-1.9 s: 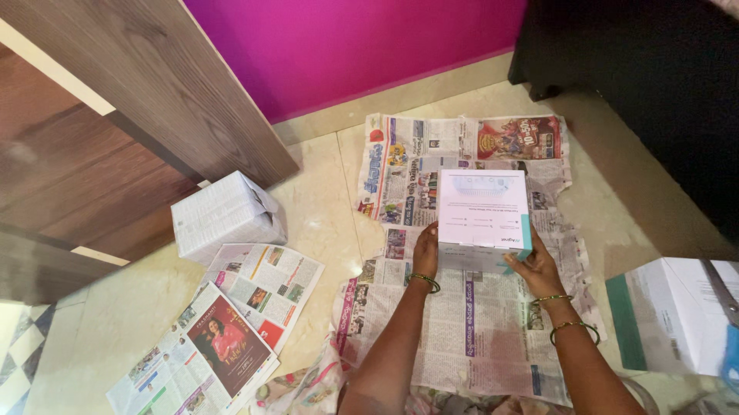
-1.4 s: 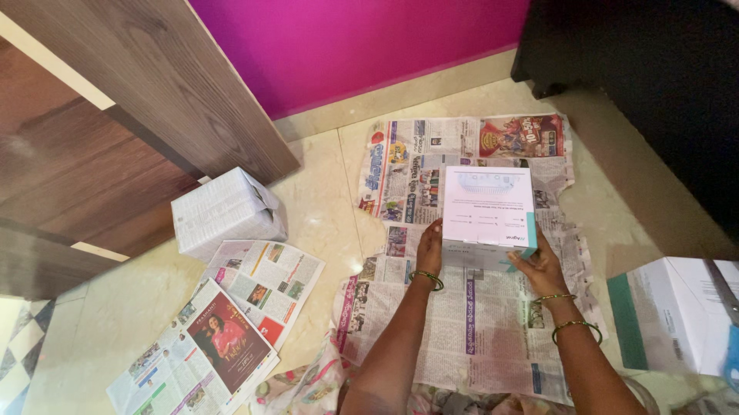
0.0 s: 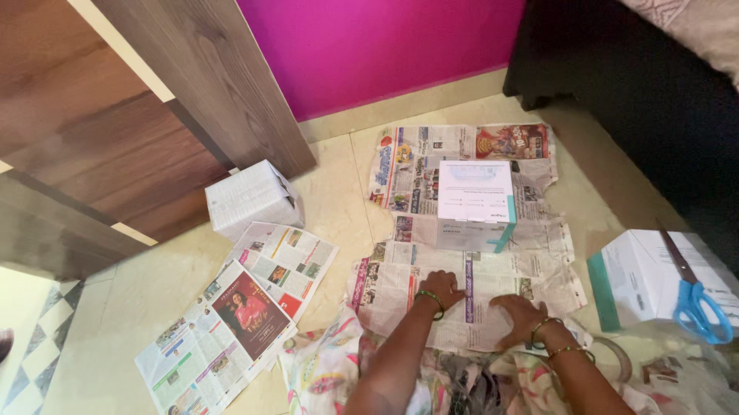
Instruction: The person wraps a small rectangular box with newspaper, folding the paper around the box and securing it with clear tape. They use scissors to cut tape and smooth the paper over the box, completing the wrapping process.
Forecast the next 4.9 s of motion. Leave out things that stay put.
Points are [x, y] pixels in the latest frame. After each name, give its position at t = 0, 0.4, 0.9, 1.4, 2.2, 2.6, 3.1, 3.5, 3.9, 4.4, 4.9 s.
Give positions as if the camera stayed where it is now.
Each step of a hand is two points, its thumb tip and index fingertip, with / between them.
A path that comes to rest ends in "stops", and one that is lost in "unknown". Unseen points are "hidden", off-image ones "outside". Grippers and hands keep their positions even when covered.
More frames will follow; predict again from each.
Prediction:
white and teal box: [476, 202] [476, 202] [476, 202] [476, 202] [476, 202] [476, 202] [476, 202] [479, 184] [473, 191] [475, 220] [466, 218]
crumpled newspaper sheet: [464, 248] [465, 248] [460, 251] [465, 250] [464, 213] [471, 198] [471, 194] [472, 195] [462, 203] [462, 231] [457, 237]
left hand: [466, 295]/[451, 292] [483, 342]/[471, 312] [462, 323]/[468, 313] [446, 330]/[452, 318] [443, 217]/[446, 211] [444, 213]/[447, 189] [439, 192]/[446, 179] [473, 187]/[458, 158] [469, 198]/[454, 169] [467, 222]/[452, 198] [476, 267]/[482, 249]
right hand: [505, 351]/[495, 307] [506, 341]/[512, 327] [509, 352]/[508, 320] [511, 336]/[505, 325] [533, 230]/[535, 228] [522, 211]/[527, 204] [482, 221]/[486, 198] [477, 220]/[482, 194] [470, 236]/[477, 209] [475, 274]/[481, 244] [481, 274]/[481, 243]

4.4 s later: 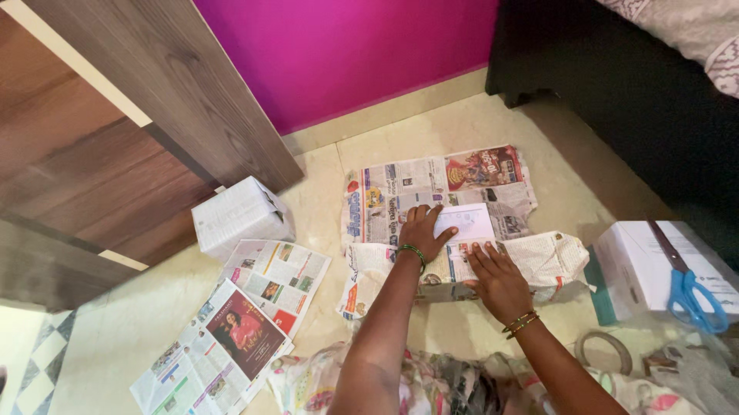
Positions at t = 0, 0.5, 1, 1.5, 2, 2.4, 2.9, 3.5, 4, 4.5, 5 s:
roll of clear tape: [603, 356] [603, 356] [603, 356] [609, 356] [562, 333] [495, 298] [473, 274] [463, 276] [459, 276] [462, 280] [467, 277]
left hand: [455, 231]/[439, 207] [466, 276]/[470, 258] [473, 275]/[471, 260] [477, 278]/[473, 262] [476, 279]/[480, 266] [466, 245]/[479, 258] [485, 274]/[476, 253] [472, 253]/[474, 254] [469, 242]/[471, 251] [473, 247]/[474, 250] [479, 242]/[480, 245]
right hand: [466, 283]/[470, 252] [473, 282]/[470, 251] [559, 296]/[571, 300] [574, 334]/[584, 331] [557, 316]/[562, 305] [503, 274]/[506, 271] [482, 247]/[485, 246] [483, 242]/[484, 241] [479, 241]/[482, 242] [481, 241]/[481, 240] [609, 257]/[614, 254]

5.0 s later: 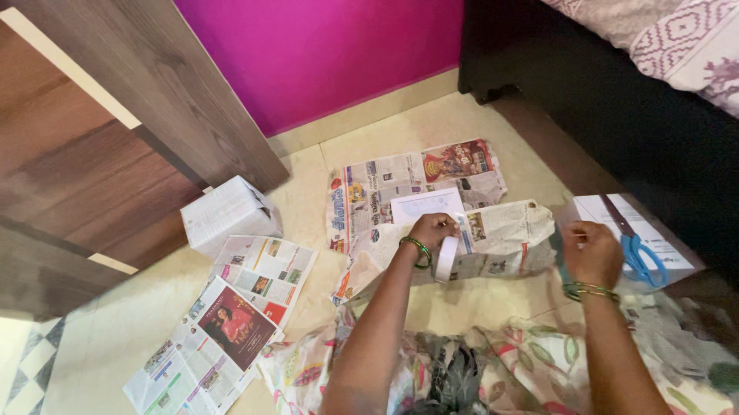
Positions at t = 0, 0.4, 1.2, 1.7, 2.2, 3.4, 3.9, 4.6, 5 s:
roll of clear tape: [446, 258] [440, 258] [442, 257] [440, 259] [441, 260] [445, 257] [445, 258] [410, 318] [410, 318]
blue-handled scissors: [630, 239] [624, 233] [549, 252] [520, 264] [519, 261] [512, 260] [509, 260] [505, 259] [528, 296]
right hand: [569, 231]/[573, 229] [622, 266]/[639, 266] [562, 279]/[554, 267] [541, 287]/[544, 288] [542, 280]/[539, 281] [531, 282]/[528, 280] [528, 282]/[526, 281] [522, 285]/[517, 278] [560, 315]/[560, 311]

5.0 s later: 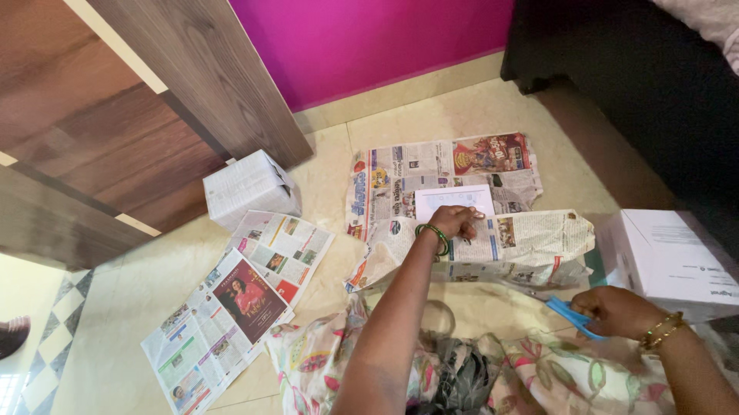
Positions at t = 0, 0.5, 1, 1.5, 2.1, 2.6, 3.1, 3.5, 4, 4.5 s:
blue-handled scissors: [552, 304] [517, 302] [515, 301] [504, 293] stops
left hand: [475, 209]/[481, 217] [470, 222]/[481, 219] [472, 221]/[480, 213] [469, 228]/[479, 220] [461, 227]/[465, 207] [451, 227]/[454, 212] [456, 236]/[466, 229] [462, 237]/[463, 232] [464, 240]/[467, 230] [465, 242]/[469, 228]
right hand: [585, 328]/[586, 324] [547, 310]/[535, 304] [528, 299]/[535, 300] [483, 211]/[480, 207] [483, 220]/[481, 220] [471, 228]/[477, 222] [469, 230]/[478, 224] [470, 228]/[477, 214] [470, 222]/[484, 221] [481, 215]/[486, 215]

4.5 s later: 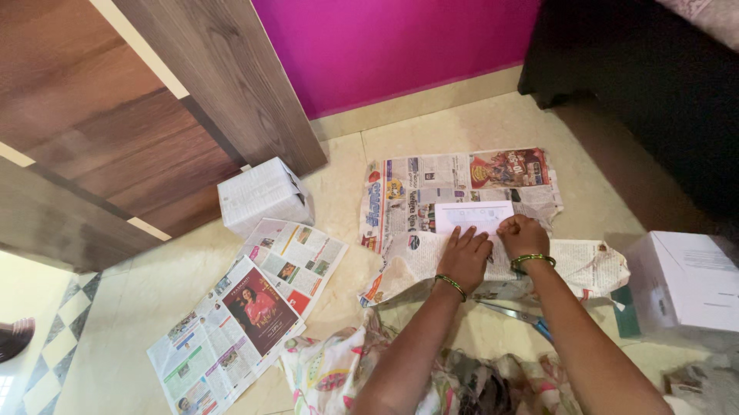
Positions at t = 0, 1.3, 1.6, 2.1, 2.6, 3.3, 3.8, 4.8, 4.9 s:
white and teal box: [475, 219] [467, 216] [462, 208] [448, 205] [431, 198] [452, 195] [447, 200] stops
left hand: [484, 257]/[489, 243] [459, 266]/[450, 276] [435, 238]/[423, 251] [419, 206]/[401, 216] [421, 201]/[392, 171] [451, 193]/[433, 160] [503, 307]/[489, 281] [463, 265]/[462, 268] [450, 248]/[453, 251]
right hand: [499, 229]/[505, 229] [496, 212]/[505, 195] [493, 209]/[498, 199] [478, 228]/[481, 218] [443, 237]/[448, 228] [440, 239]/[445, 225] [542, 271]/[565, 266] [549, 239]/[599, 217] [543, 227]/[584, 200]

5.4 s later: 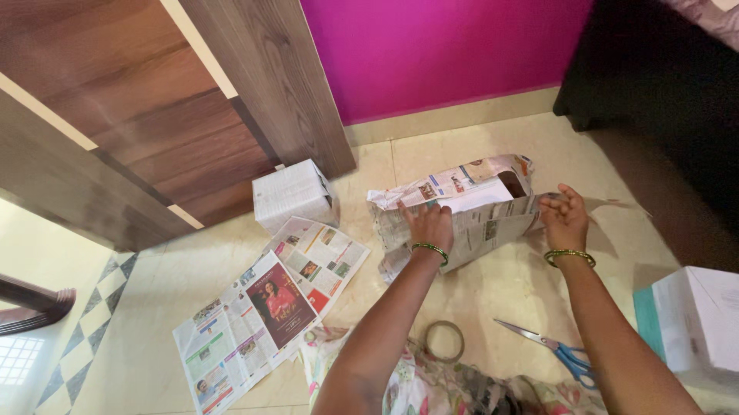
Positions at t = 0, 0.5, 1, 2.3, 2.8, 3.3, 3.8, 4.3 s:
crumpled newspaper sheet: [479, 221] [483, 203] [479, 202] [479, 255] [498, 266] stops
left hand: [442, 214]/[444, 215] [434, 195]/[434, 194] [439, 192]/[440, 163] [456, 248]/[463, 210] [467, 248]/[500, 230] [476, 258]/[490, 238] [479, 261]/[491, 244] [483, 243]/[482, 246]
right hand: [545, 210]/[559, 189] [505, 218]/[510, 195] [495, 212]/[493, 196] [505, 273]/[513, 258] [535, 260]/[532, 241] [540, 259]/[543, 248] [535, 275]/[537, 268] [541, 260]/[543, 256]

